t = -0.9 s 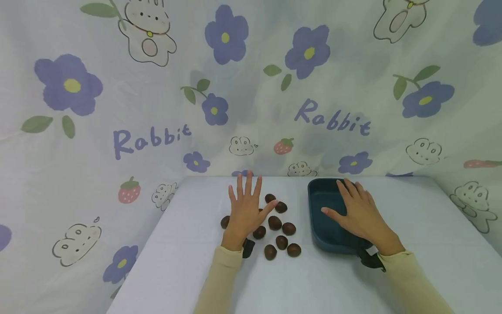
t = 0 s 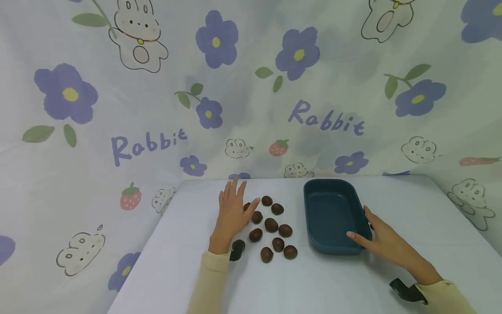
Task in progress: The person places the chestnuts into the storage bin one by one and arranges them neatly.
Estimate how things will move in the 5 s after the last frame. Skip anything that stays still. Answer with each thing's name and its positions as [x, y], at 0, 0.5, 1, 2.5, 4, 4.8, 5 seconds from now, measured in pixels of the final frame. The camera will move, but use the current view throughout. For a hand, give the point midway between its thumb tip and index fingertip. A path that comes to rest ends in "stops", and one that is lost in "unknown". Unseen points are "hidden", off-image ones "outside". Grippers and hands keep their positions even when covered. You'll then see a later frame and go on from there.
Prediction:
brown chestnut: [222, 225] [222, 225] [222, 225] [225, 221] [279, 209] [320, 212] [329, 214]
left hand: [243, 192] [217, 198] [209, 217] [215, 224] [270, 211] [313, 215] [321, 217]

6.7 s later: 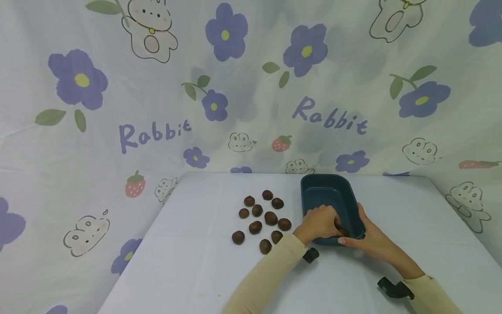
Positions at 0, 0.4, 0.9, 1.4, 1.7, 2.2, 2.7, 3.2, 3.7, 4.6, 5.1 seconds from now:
brown chestnut: [244, 213] [244, 213] [244, 213] [244, 213] [244, 213] [244, 213] [244, 213] [244, 213] [244, 213] [251, 201] [260, 195]
left hand: [335, 236] [337, 236] [331, 218] [276, 191] [252, 186] [239, 191] [235, 202] [235, 209] [236, 214] [244, 204] [253, 197]

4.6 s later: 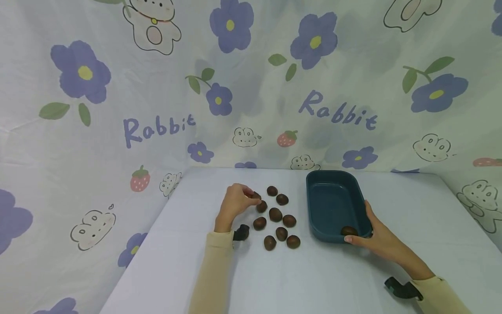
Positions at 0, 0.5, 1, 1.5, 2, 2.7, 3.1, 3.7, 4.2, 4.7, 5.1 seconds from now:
brown chestnut: [256, 198] [265, 192] [280, 190] [293, 191] [314, 199] [331, 212] [333, 218] [336, 226] stops
left hand: [248, 200] [258, 194] [272, 192] [285, 192] [307, 200] [324, 214] [327, 221] [330, 229] [330, 232] stops

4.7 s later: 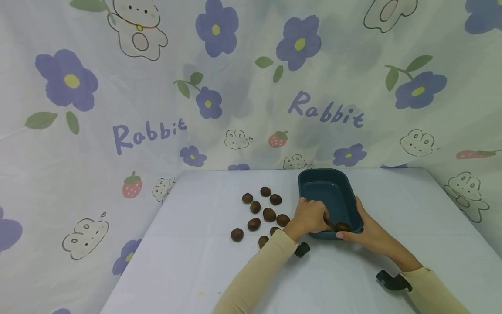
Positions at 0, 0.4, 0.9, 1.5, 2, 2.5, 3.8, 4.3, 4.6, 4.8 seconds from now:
brown chestnut: [255, 207] [255, 207] [255, 207] [255, 207] [255, 207] [256, 207] [262, 198] [278, 195] [287, 197] [294, 200]
left hand: [324, 230] [326, 229] [303, 201] [256, 188] [249, 196] [248, 205] [255, 200] [270, 198] [278, 200] [286, 203]

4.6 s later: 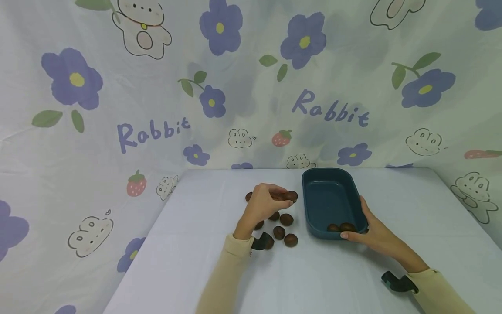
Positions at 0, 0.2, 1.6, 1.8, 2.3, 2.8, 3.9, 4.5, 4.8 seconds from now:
brown chestnut: [291, 196] [298, 199] [321, 218] [321, 219] [320, 221] [322, 225] stops
left hand: [282, 200] [290, 202] [313, 221] [313, 222] [312, 224] [314, 228] [296, 198] [256, 177] [245, 179]

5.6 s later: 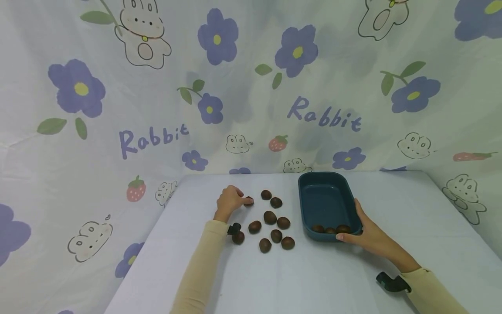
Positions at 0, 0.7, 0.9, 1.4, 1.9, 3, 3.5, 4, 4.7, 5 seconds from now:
brown chestnut: [249, 201] [249, 201] [250, 199] [262, 192] [286, 191] [327, 202] [335, 211] [335, 218] stops
left hand: [239, 200] [241, 203] [242, 201] [254, 194] [280, 193] [322, 205] [330, 214] [330, 219] [331, 220] [327, 208]

